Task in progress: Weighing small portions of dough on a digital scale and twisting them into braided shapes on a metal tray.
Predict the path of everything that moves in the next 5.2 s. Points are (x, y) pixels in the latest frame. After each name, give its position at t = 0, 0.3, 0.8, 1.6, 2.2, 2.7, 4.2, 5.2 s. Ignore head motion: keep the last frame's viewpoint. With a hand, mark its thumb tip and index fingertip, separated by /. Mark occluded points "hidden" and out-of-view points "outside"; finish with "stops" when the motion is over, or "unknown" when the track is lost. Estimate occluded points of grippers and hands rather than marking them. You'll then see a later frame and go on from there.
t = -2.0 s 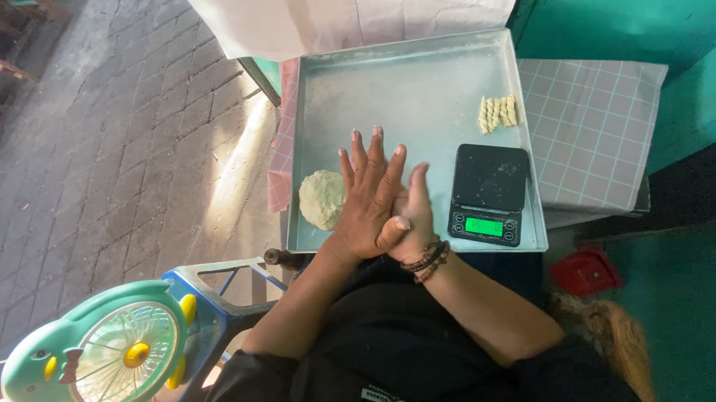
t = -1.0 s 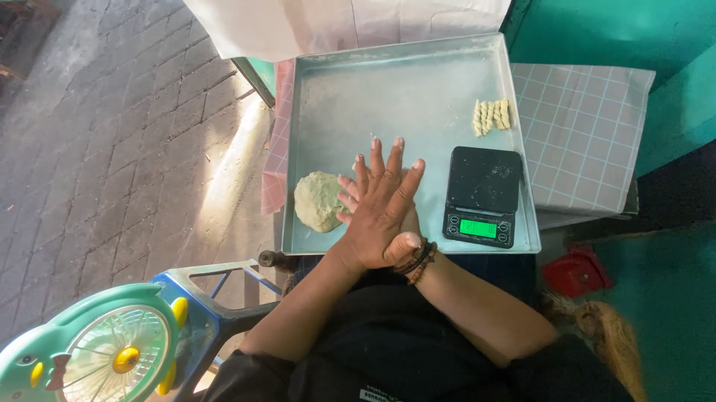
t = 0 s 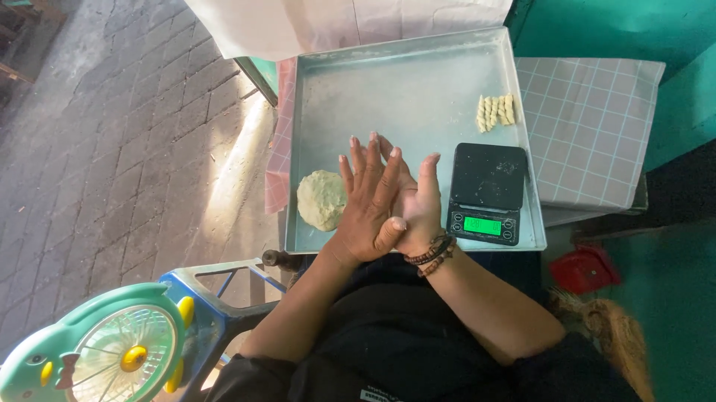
left hand: (406, 226)/(397, 150) (405, 221)/(398, 144) (411, 228)/(404, 154) (408, 227)/(400, 154) (407, 223)/(400, 149) (404, 217)/(395, 149) (403, 221)/(394, 149) (422, 238)/(418, 160)
right hand: (438, 154)/(373, 134) (422, 149)/(358, 143) (434, 148)/(374, 135) (430, 150)/(370, 138) (432, 154)/(372, 139) (434, 150)/(368, 138) (418, 152)/(357, 145) (434, 151)/(374, 140)

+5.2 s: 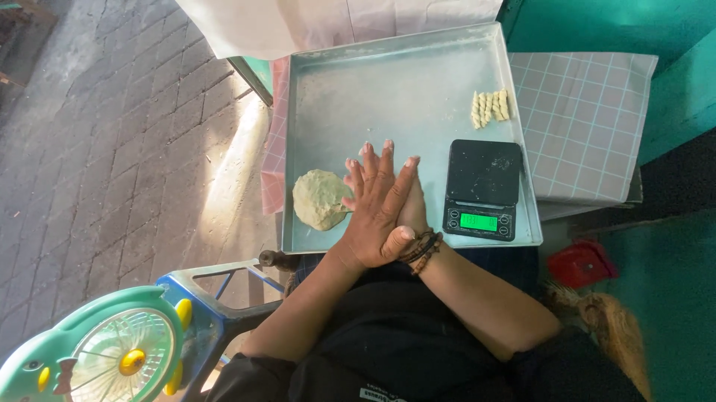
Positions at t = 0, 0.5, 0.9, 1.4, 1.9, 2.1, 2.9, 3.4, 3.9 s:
left hand: (416, 235)/(412, 158) (416, 235)/(409, 159) (423, 247)/(419, 167) (429, 238)/(427, 160) (419, 253)/(421, 168) (366, 201)/(368, 133) (421, 245)/(429, 159) (403, 230)/(414, 144) (386, 222)/(394, 134)
right hand: (428, 148)/(368, 138) (416, 153)/(361, 143) (430, 151)/(370, 138) (428, 155)/(377, 137) (443, 160)/(397, 133) (396, 167)/(357, 148) (435, 157)/(390, 133) (456, 169)/(405, 142) (446, 161)/(397, 132)

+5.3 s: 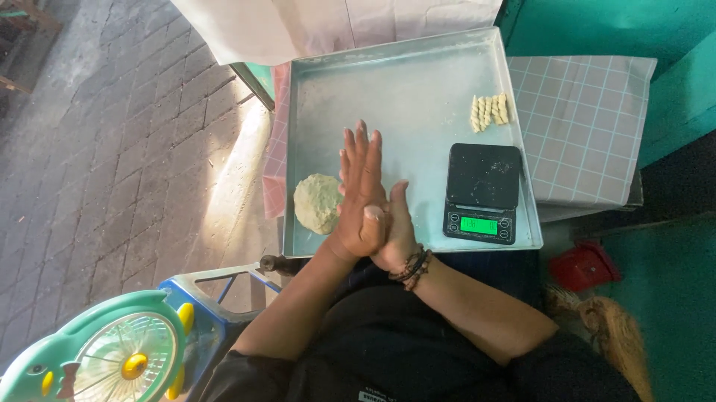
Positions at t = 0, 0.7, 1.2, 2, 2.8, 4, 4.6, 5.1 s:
left hand: (374, 218)/(377, 136) (405, 247)/(410, 157) (378, 220)/(384, 137) (394, 240)/(404, 150) (406, 266)/(419, 170) (408, 261)/(417, 175) (376, 224)/(381, 139) (375, 217)/(373, 132)
right hand: (392, 177)/(354, 157) (431, 168)/(385, 142) (405, 174)/(371, 154) (426, 182)/(381, 144) (409, 157)/(382, 135) (449, 159)/(404, 134) (407, 161)/(371, 145) (432, 180)/(393, 147)

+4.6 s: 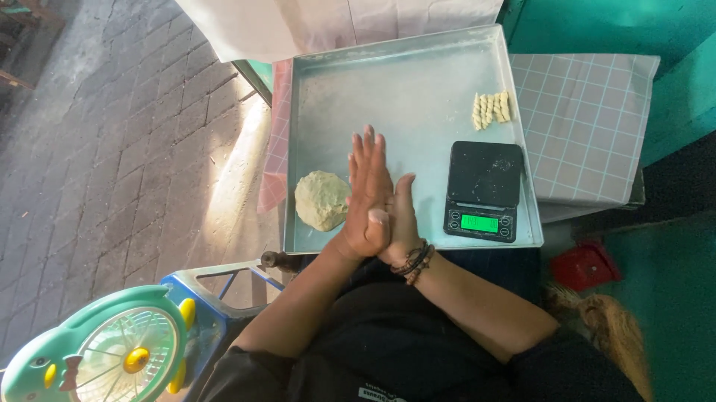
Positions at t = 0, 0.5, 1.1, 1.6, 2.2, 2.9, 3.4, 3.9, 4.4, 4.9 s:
left hand: (375, 223)/(379, 140) (374, 216)/(372, 133) (411, 272)/(419, 175) (408, 271)/(416, 176) (368, 228)/(374, 138) (391, 259)/(403, 161) (374, 237)/(387, 143) (353, 221)/(364, 132) (369, 229)/(382, 141) (387, 244)/(403, 159)
right hand: (405, 162)/(370, 146) (431, 180)/(392, 147) (459, 163)/(418, 128) (451, 165)/(413, 130) (403, 174)/(378, 146) (440, 170)/(408, 132) (446, 171)/(412, 129) (408, 181)/(372, 152) (453, 170)/(421, 128) (443, 174)/(409, 131)

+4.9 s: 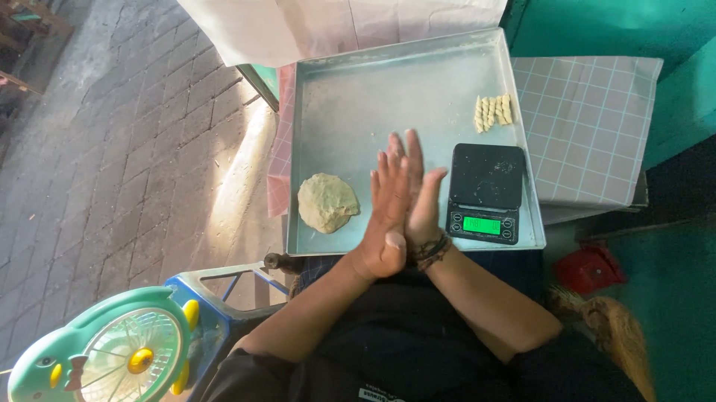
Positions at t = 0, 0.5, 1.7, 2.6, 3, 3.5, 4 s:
left hand: (389, 245)/(405, 161) (403, 253)/(412, 171) (381, 246)/(404, 156) (397, 258)/(410, 173) (402, 263)/(411, 172) (387, 252)/(398, 167) (374, 223)/(387, 145)
right hand: (446, 176)/(411, 133) (459, 165)/(430, 129) (441, 178)/(414, 130) (450, 171)/(428, 127) (458, 171)/(434, 124) (447, 179)/(421, 131) (452, 176)/(424, 132)

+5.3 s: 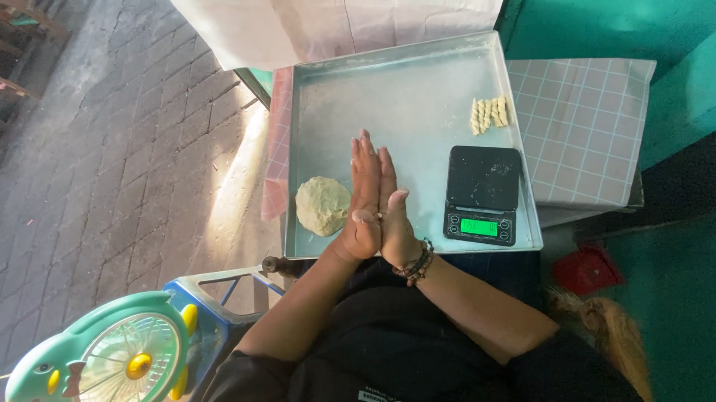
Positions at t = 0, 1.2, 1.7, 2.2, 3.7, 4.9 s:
small piece of dough: (379, 216) (386, 212) (379, 213) (388, 213) (393, 209) hidden
left hand: (361, 220)/(370, 143) (365, 222)/(380, 146) (350, 212)/(368, 145) (368, 222)/(379, 152) (375, 218)/(387, 151) (396, 237)/(399, 165)
right hand: (442, 168)/(422, 128) (430, 178)/(417, 136) (438, 168)/(422, 131) (430, 169)/(410, 134) unknown

